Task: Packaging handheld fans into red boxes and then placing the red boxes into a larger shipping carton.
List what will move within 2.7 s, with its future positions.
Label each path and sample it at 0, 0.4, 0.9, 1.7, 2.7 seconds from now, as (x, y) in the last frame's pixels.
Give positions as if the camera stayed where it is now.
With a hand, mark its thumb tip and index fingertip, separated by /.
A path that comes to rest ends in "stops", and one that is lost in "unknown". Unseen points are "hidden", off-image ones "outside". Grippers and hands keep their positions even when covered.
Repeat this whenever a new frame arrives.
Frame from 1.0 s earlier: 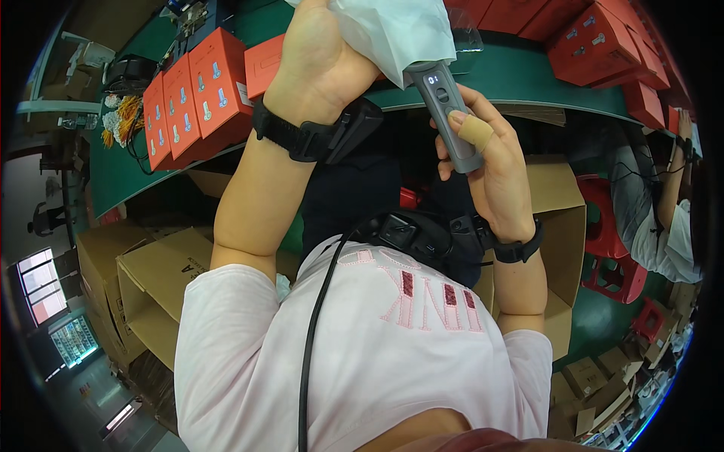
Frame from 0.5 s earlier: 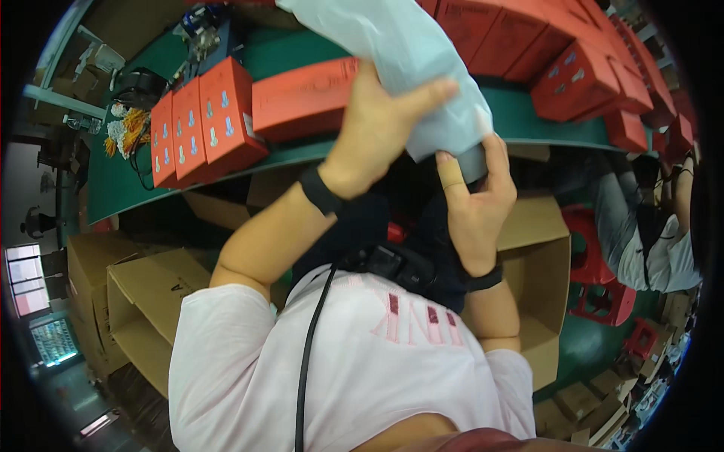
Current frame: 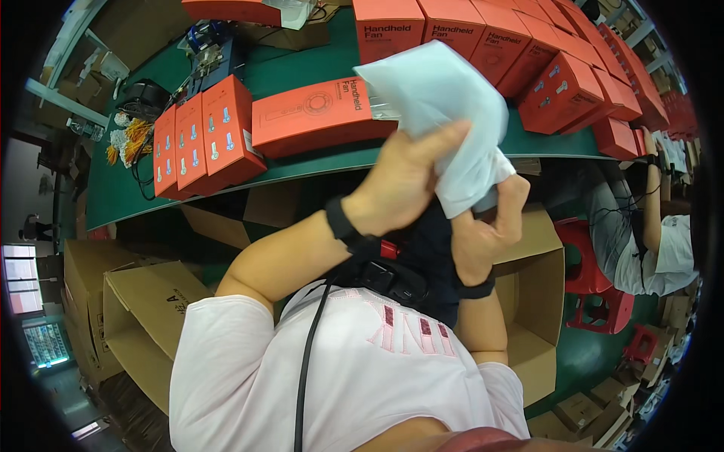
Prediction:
white protective bag: (450, 113) (414, 103) (471, 309) (403, 107) (441, 57)
red Handheld Fan box: (317, 115) (317, 115) (317, 115) (304, 117) (391, 88)
clear plastic tray: (382, 104) (382, 104) (382, 104) (382, 104) (478, 67)
left hand: (462, 124)/(472, 114) (407, 86)/(422, 74) (427, 283)/(461, 256) (371, 142)/(353, 70) (436, 128)/(392, 24)
right hand: (457, 178)/(494, 151) (515, 217)/(598, 193) (435, 238)/(412, 225) (427, 118)/(399, 94) (526, 92)/(498, 31)

